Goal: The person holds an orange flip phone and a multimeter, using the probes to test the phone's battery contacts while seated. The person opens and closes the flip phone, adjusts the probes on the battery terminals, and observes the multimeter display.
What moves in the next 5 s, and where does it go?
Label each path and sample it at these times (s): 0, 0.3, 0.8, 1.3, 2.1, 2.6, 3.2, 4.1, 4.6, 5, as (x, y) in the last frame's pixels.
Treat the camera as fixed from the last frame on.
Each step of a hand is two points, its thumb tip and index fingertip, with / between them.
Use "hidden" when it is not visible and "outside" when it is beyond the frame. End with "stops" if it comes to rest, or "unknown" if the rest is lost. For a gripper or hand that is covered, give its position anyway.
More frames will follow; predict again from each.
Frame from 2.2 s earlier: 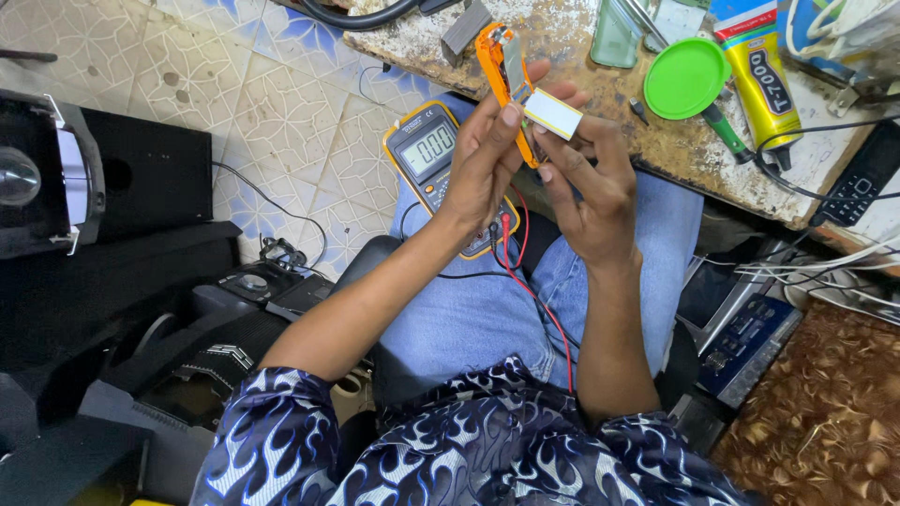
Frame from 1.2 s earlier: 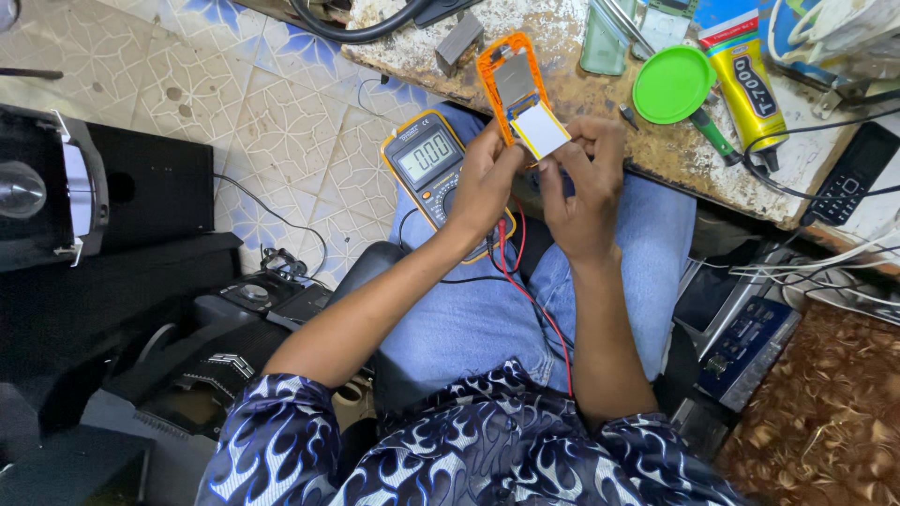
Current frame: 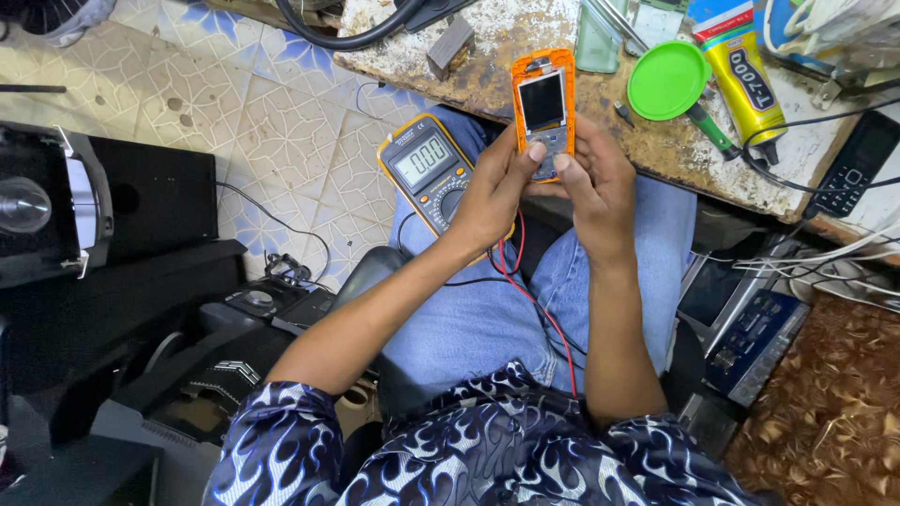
orange phone: (544, 115) (563, 127) (554, 127) (579, 132) (598, 138) (603, 140) (596, 128) (526, 124) (549, 125) (555, 131)
left hand: (536, 144)/(558, 119) (566, 159)/(582, 119) (554, 139)/(564, 140) (552, 151)/(561, 147) (563, 178)/(575, 153) (559, 179)/(572, 145) (552, 169)/(563, 134) (529, 144)/(523, 134) (543, 166)/(499, 96) (540, 155)/(525, 104)
right hand: (561, 152)/(558, 112) (580, 139)/(565, 129) (568, 138)/(555, 134) (578, 137)/(572, 125) (574, 156)/(572, 139) (573, 161)/(567, 130) (561, 154)/(566, 123) (540, 160)/(541, 120) (555, 165)/(571, 127) (553, 160)/(572, 123)

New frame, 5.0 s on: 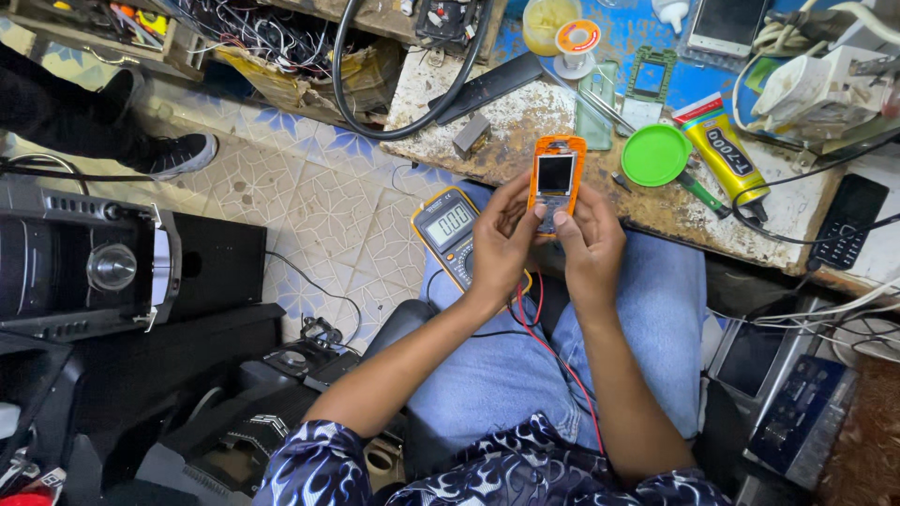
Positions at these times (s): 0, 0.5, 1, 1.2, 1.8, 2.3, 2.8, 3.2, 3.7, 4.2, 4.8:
orange phone: (555, 187) (568, 194) (586, 207) (593, 213) (581, 214) (576, 212) (568, 212) (562, 211) (566, 213) (574, 221) (558, 226)
left hand: (544, 206)/(529, 167) (547, 212)/(541, 186) (564, 225)/(563, 195) (560, 225)/(572, 201) (566, 225)/(562, 210) (564, 221)/(559, 207) (564, 223)/(558, 207) (559, 220)/(560, 200) (566, 222)/(568, 197) (571, 222)/(569, 201) (560, 214)/(558, 205)
right hand: (555, 211)/(570, 180) (578, 203)/(602, 171) (599, 205)/(619, 177) (596, 201)/(613, 182) (575, 208)/(606, 195) (583, 207)/(594, 206) (588, 204)/(594, 196) (587, 203)/(584, 195) (589, 202)/(609, 206) (589, 198)/(604, 173) (573, 202)/(576, 177)

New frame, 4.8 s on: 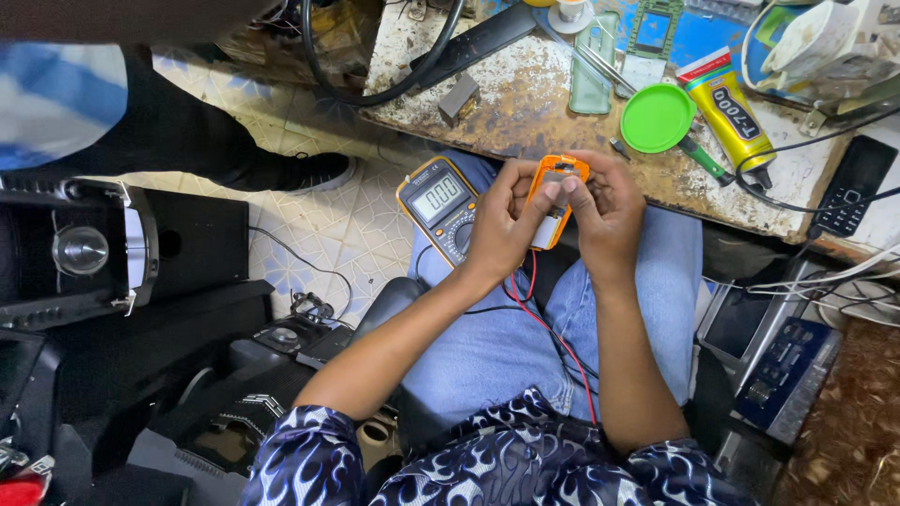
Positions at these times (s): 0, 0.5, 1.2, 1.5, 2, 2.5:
left hand: (556, 187)/(554, 176) (561, 195)/(561, 183) (569, 199)/(567, 185) (550, 194)/(567, 182) (541, 189)/(549, 194) (567, 198)/(568, 187)
right hand: (570, 173)/(573, 145) (573, 175)/(582, 151) (577, 176)/(581, 170) (582, 173)/(585, 169) (568, 176)/(572, 172) (582, 169)/(588, 166)

